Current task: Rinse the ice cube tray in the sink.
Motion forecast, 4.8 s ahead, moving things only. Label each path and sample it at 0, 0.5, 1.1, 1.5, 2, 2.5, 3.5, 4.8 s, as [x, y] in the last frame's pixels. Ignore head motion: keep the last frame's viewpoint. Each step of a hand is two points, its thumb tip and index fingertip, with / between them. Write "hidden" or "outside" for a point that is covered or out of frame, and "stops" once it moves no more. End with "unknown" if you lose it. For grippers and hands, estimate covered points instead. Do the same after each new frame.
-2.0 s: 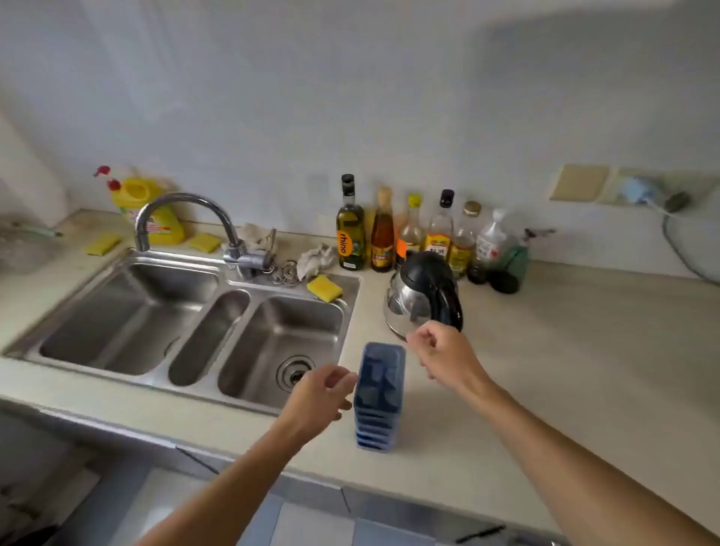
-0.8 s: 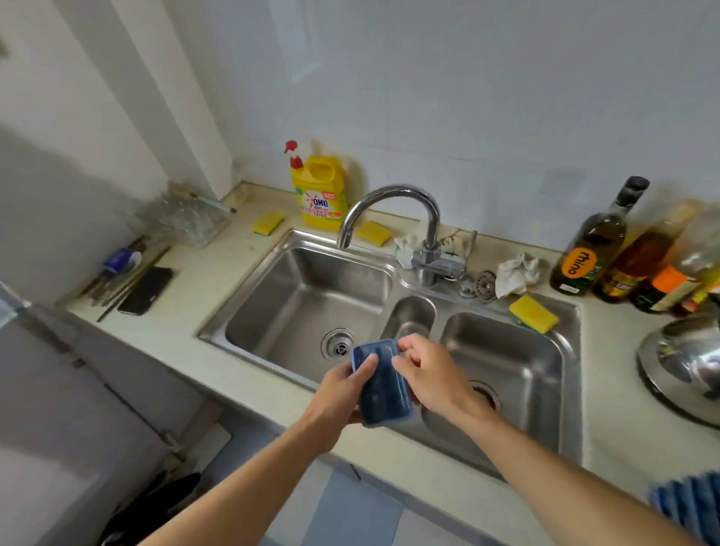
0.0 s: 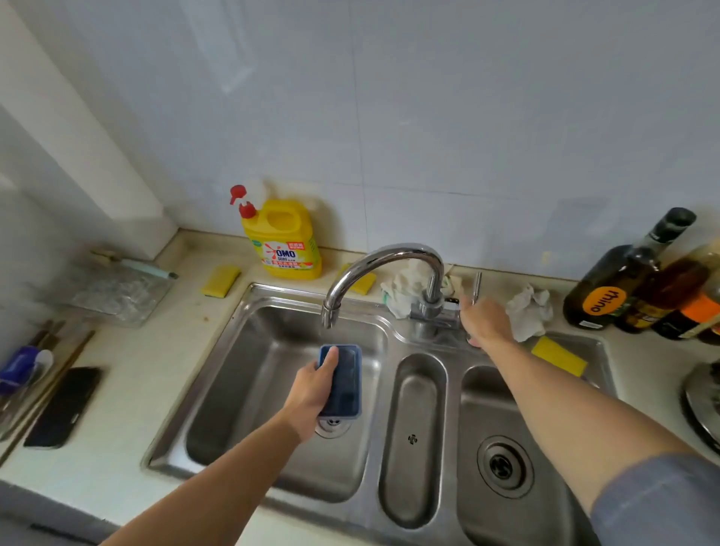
blue ice cube tray: [340, 382] [323, 358] [333, 351] [336, 350] [337, 349] [335, 351] stops
clear plastic tray lid: [340, 379] [322, 355] [332, 348] [335, 346] [336, 345] [335, 348] [334, 352] [367, 369]
left hand: [334, 348]/[339, 366] [321, 322]/[327, 343] [333, 321]/[337, 340] [335, 321]/[339, 339] [336, 320]/[340, 337] [325, 317]/[337, 339] [327, 320]/[345, 344] [335, 320]/[348, 346]
right hand: [463, 285]/[468, 317] [466, 299]/[470, 325] [470, 306]/[468, 322] [470, 308]/[470, 320] [473, 308]/[468, 323] [426, 320]/[446, 329] [323, 358]/[334, 350] [364, 392]/[388, 377]

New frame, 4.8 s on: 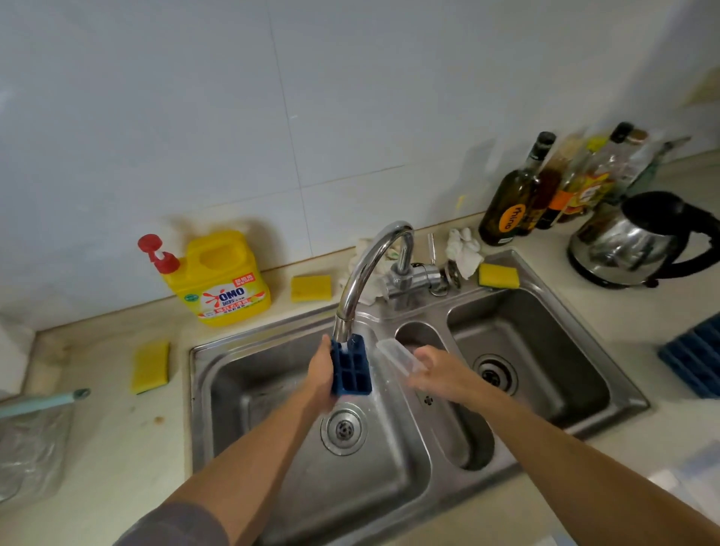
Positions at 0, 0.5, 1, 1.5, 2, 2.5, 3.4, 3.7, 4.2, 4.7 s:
blue ice cube tray: [351, 366] [359, 357] [361, 380] [362, 370] [337, 361] [332, 348] [327, 349] [336, 353] [341, 355] [348, 352]
clear plastic tray lid: [401, 358] [489, 422] [505, 443] [498, 449] hidden hidden hidden hidden hidden hidden
left hand: [331, 334]/[354, 352] [359, 339]/[350, 341] [361, 363]/[348, 362] [345, 358]/[350, 355] [316, 372]/[325, 361] [316, 363]/[323, 353] [320, 360]/[312, 336] [326, 358]/[327, 344] [335, 363]/[335, 331] [332, 367]/[337, 350]
right hand: [404, 380]/[410, 356] [507, 448]/[498, 409] [514, 444]/[502, 410] [427, 393]/[429, 361] [358, 368]/[353, 356] [355, 348]/[341, 345] [348, 360]/[342, 355] [355, 364]/[348, 366] [349, 356]/[346, 353] [347, 352]/[351, 336]

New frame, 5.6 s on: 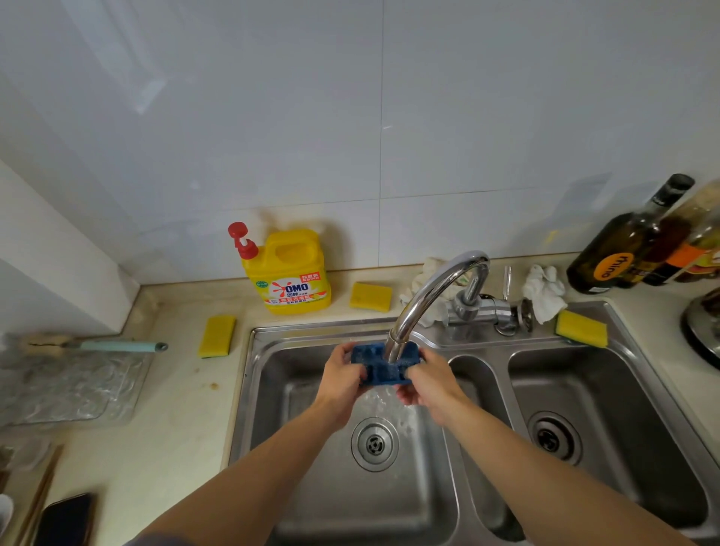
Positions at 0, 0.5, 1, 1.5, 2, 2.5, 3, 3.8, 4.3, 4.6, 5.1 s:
left hand: [364, 377]/[366, 350] [374, 380]/[383, 369] [378, 386]/[389, 376] [365, 360]/[375, 347] [383, 369]/[383, 339] [374, 370]/[379, 362] [367, 368]/[374, 364] [359, 370]/[366, 359] [370, 367]/[377, 354] [372, 381]/[379, 360] [362, 378]/[368, 360]
right hand: [410, 376]/[400, 359] [406, 373]/[395, 353] [415, 375]/[401, 349] [399, 392]/[402, 378] [403, 384]/[404, 379] [394, 384]/[389, 388] [392, 375]/[388, 366] [406, 371]/[405, 366] [400, 371]/[401, 365] [402, 379]/[402, 370] [390, 379]/[399, 367]

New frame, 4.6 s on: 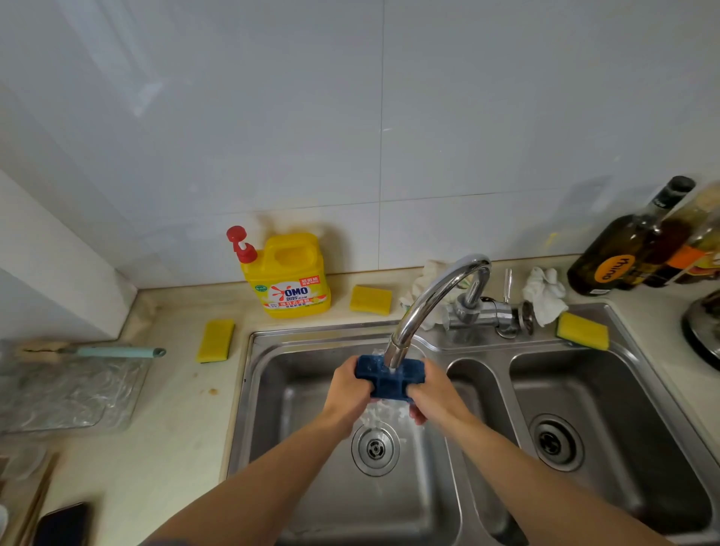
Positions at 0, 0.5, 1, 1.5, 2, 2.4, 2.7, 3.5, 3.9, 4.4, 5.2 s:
blue ice cube tray: [389, 377] [384, 379] [391, 377] [391, 382] [390, 381] [393, 378] [384, 383] [403, 373] [405, 367] [403, 363] [383, 358]
left hand: [373, 386]/[380, 364] [363, 383]/[369, 364] [368, 381]/[370, 362] [364, 387]/[370, 368] [371, 387]/[375, 368] [378, 372]/[383, 367] [365, 375]/[370, 372] [380, 375]/[391, 371] [387, 358]/[388, 360] [391, 375]/[390, 359] [359, 357]/[367, 342]
right hand: [403, 384]/[403, 375] [392, 383]/[400, 371] [402, 382]/[401, 378] [402, 395]/[398, 379] [404, 376]/[401, 375] [408, 365]/[404, 362] [402, 387]/[394, 368] [425, 370]/[423, 346] [426, 367]/[422, 345] [426, 368]/[425, 346] [398, 373]/[397, 356]

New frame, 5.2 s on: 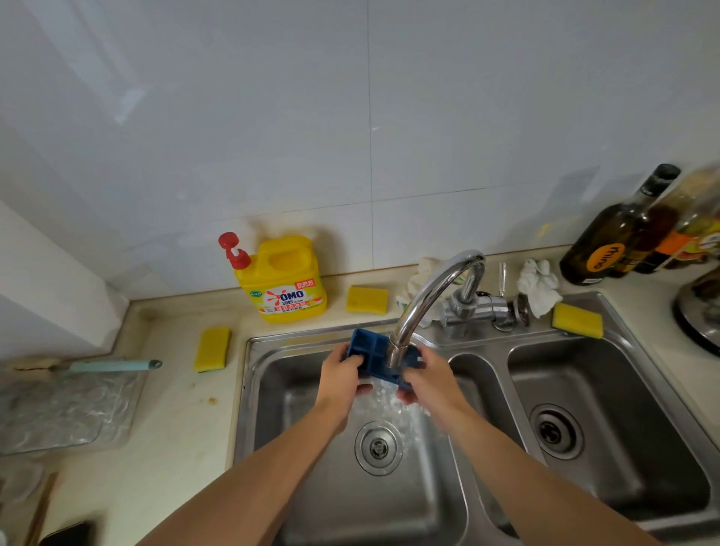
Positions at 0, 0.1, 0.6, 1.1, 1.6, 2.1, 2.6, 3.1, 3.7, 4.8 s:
blue ice cube tray: [382, 358] [384, 357] [378, 363] [378, 366] [372, 356] [371, 350] [372, 350] [397, 370] [397, 385] [395, 372]
left hand: [358, 359]/[366, 342] [363, 358]/[370, 347] [379, 375]/[380, 365] [373, 372]/[362, 352] [363, 358]/[361, 337] [360, 351]/[359, 336] [360, 349]/[356, 334] [395, 375]/[391, 364] [368, 350]/[380, 372] [366, 356]/[376, 358]
right hand: [398, 372]/[396, 355] [401, 373]/[398, 355] [393, 381]/[399, 365] [400, 385]/[398, 377] [391, 375]/[382, 368] [411, 339]/[384, 358] [416, 337]/[386, 357] [418, 364]/[413, 368] [415, 365]/[404, 380] [423, 357]/[405, 376]

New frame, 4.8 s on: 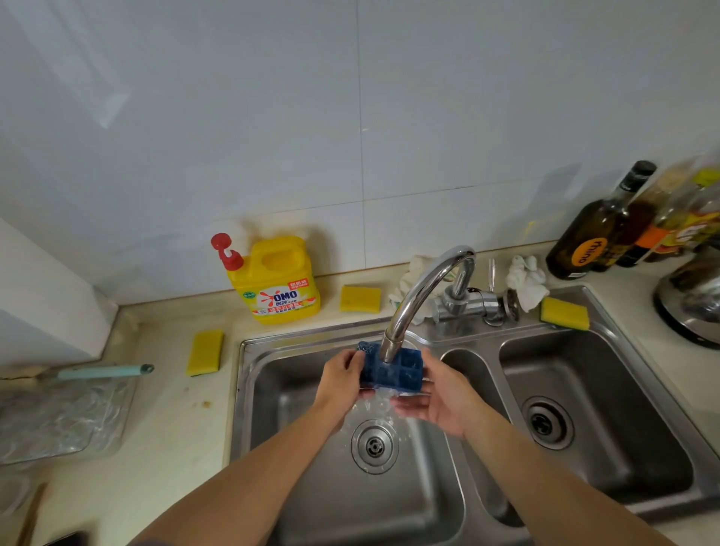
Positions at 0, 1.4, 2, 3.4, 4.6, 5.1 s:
blue ice cube tray: [390, 368] [454, 382] [516, 355] [543, 382] outside outside
left hand: [361, 353]/[371, 355] [391, 401]/[394, 411] [444, 405]/[446, 421] [476, 382]/[474, 383] [695, 425]/[704, 426] outside
right hand: [418, 352]/[400, 372] [455, 405]/[458, 387] [524, 385]/[527, 348] [550, 403]/[548, 374] outside outside

